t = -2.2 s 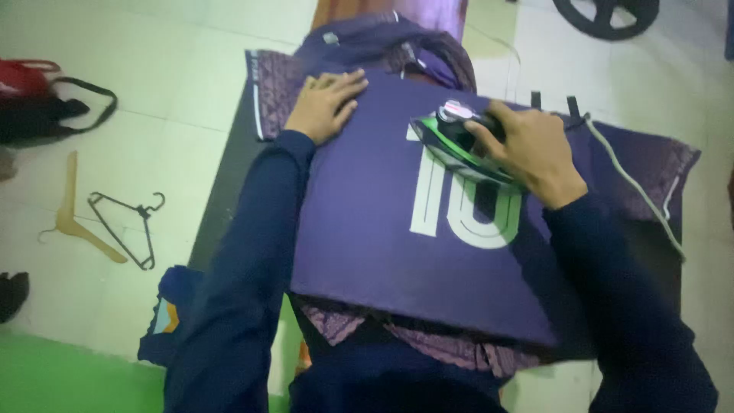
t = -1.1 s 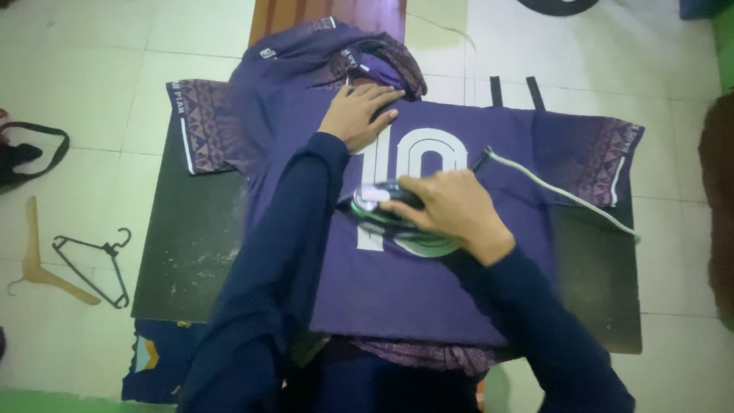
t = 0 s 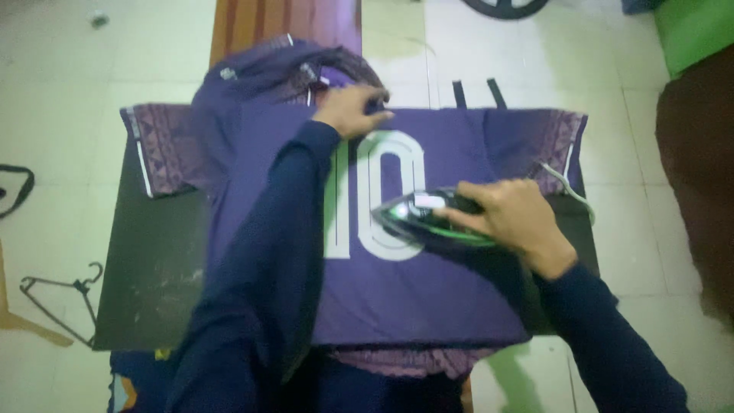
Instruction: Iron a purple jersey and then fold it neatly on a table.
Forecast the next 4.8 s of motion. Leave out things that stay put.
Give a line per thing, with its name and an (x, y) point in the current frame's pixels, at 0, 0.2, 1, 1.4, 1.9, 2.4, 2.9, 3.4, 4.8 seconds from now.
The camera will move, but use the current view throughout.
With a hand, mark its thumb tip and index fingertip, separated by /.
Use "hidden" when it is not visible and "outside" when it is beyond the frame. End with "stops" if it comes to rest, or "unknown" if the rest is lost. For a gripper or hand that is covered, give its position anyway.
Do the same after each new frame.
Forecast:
green and black iron: (445, 220) (446, 178) (464, 253) (465, 292) (462, 168) stops
purple number 10 jersey: (373, 247) (373, 247) (373, 247) (373, 247) (360, 243) (369, 231) (382, 188) (387, 184) (395, 178)
left hand: (392, 118)/(386, 94) (453, 119)/(454, 95) (465, 140)/(473, 100) (457, 141)/(462, 99) (272, 179)/(260, 147) (265, 165)/(250, 129) (276, 107)/(261, 76) (278, 94)/(261, 78) (269, 130)/(258, 95)
right hand: (443, 215)/(462, 198) (430, 172)/(450, 158) (447, 298)/(463, 279) (444, 325)/(464, 301) (474, 245)/(484, 219) (459, 179)/(477, 138) (468, 124)/(478, 87) (477, 100)/(477, 82) (496, 127)/(513, 99)

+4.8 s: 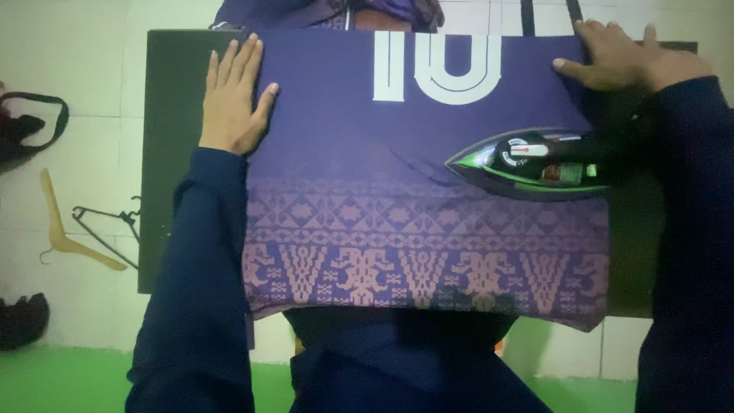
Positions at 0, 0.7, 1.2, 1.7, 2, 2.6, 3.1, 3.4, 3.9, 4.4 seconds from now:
green and black iron: (534, 164) (534, 164) (551, 123) (548, 131) (556, 75) (543, 130) (548, 229) (541, 253) (533, 278) (483, 137)
purple number 10 jersey: (427, 138) (424, 121) (422, 129) stops
left hand: (275, 85)/(258, 39) (276, 74)/(255, 27) (273, 52)/(257, 7) (460, 43)/(475, 17) (490, 42)/(499, 21) (489, 40)/(494, 21) (486, 40)/(483, 22) (482, 35)/(478, 15) (435, 50)/(425, 17) (263, 222)/(235, 192)
right hand: (558, 64)/(585, 24) (549, 42)/(568, 3) (539, 71)/(537, 82) (515, 111)/(536, 104) (520, 65)/(548, 65) (504, 129)/(525, 107) (508, 245)/(530, 224) (505, 267)/(528, 247) (509, 277)/(530, 254) (503, 78)/(527, 87)

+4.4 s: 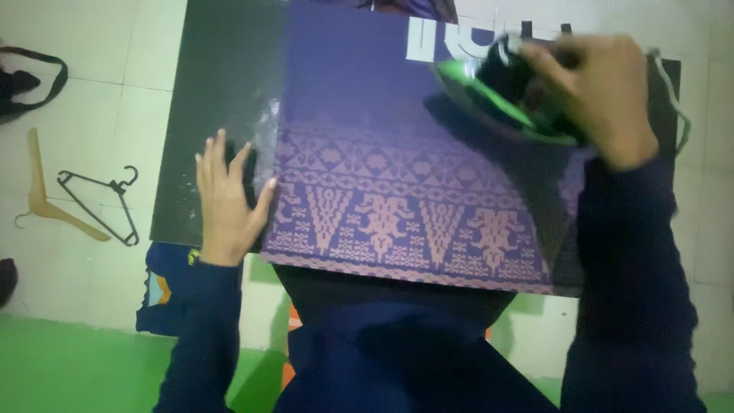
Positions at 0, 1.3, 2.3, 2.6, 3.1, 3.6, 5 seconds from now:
green and black iron: (522, 94) (457, 232) (424, 64) (415, 65) (396, 216) (398, 252) (354, 236)
left hand: (275, 181)/(252, 147) (286, 201)/(264, 159) (291, 210)/(256, 170) (291, 215)/(255, 175) (285, 217)/(246, 174) (276, 224)/(249, 187) (250, 252)/(250, 241)
right hand: (529, 64)/(547, 79) (437, 228)/(456, 214) (399, 17)/(426, 49) (388, 12)/(413, 41) (359, 213)/(384, 192) (352, 263)/(379, 238) (304, 258)/(329, 225)

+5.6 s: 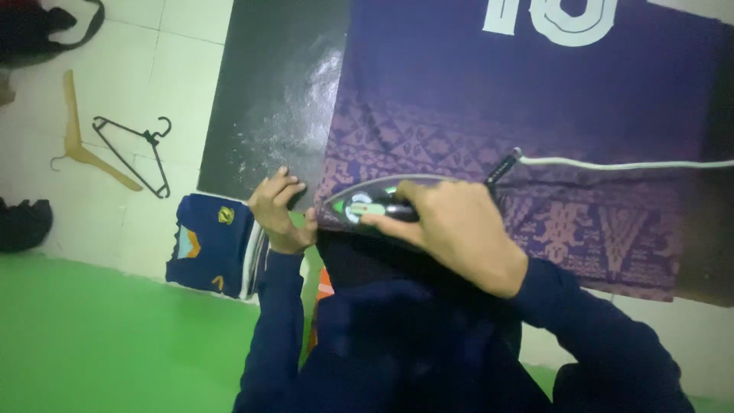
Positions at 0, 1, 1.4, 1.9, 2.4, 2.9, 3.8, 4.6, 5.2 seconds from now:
green and black iron: (399, 206) (517, 12) (467, 191) (385, 214) (361, 151) (402, 85) (604, 211) (688, 234) outside
left hand: (313, 203)/(300, 183) (309, 211)/(299, 187) (303, 209)/(295, 188) (292, 204)/(287, 186) (299, 208)/(291, 194) (298, 211)/(291, 194) (299, 209)/(293, 194) (529, 304)/(546, 270) (456, 256)/(475, 200)
right hand: (370, 224)/(396, 198) outside (458, 178)/(489, 170) (361, 240)/(402, 223) (356, 174)/(398, 163) (401, 55)/(438, 66) (616, 175)/(639, 190) outside outside

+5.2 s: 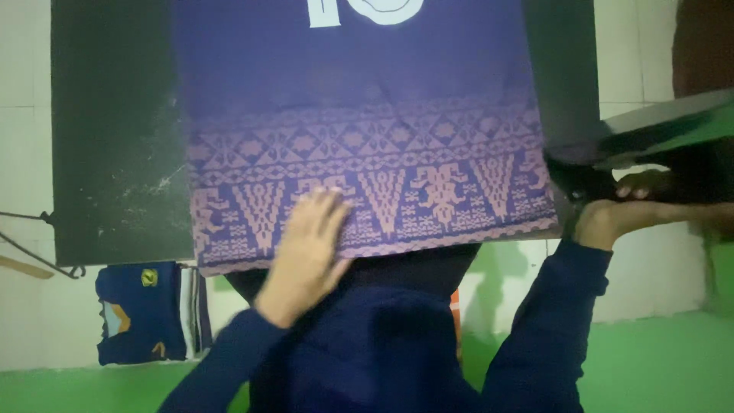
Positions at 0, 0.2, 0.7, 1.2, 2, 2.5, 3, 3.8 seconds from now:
green and black iron: (648, 161) (638, 162) (640, 166) (611, 227) stops
purple number 10 jersey: (365, 80) (365, 80) (365, 80) (385, 82) (434, 107) (407, 28) (358, 89) (371, 179)
left hand: (348, 256)/(346, 200) (288, 254)/(303, 205) (238, 266)/(234, 230) (281, 245)/(272, 241) (220, 45)/(224, 24) outside outside outside/(200, 372)
right hand: (696, 214)/(659, 184) (689, 223)/(650, 189) (671, 228)/(660, 191) (374, 273)/(401, 243) (530, 194)/(524, 191) outside (625, 46)/(582, 59) (584, 281)/(566, 297)

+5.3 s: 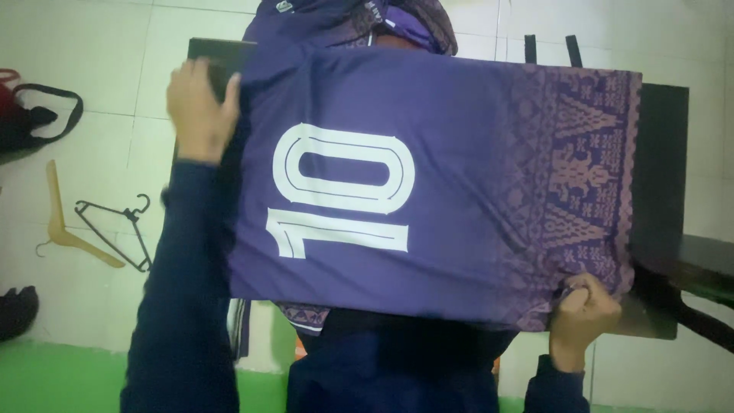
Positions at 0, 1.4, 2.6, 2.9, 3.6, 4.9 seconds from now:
purple number 10 jersey: (424, 189) (407, 191) (412, 217) (411, 205) (417, 187) (417, 207)
left hand: (233, 80)/(207, 68) (265, 303)/(224, 283) (129, 327)/(143, 320) (119, 247)/(140, 246) (172, 168)/(190, 158) (177, 294)/(165, 294)
right hand: (580, 289)/(565, 284) (663, 354)/(638, 380) (650, 317)/(630, 319) (643, 269)/(641, 255) (627, 249)/(637, 240) (630, 322)/(647, 327)

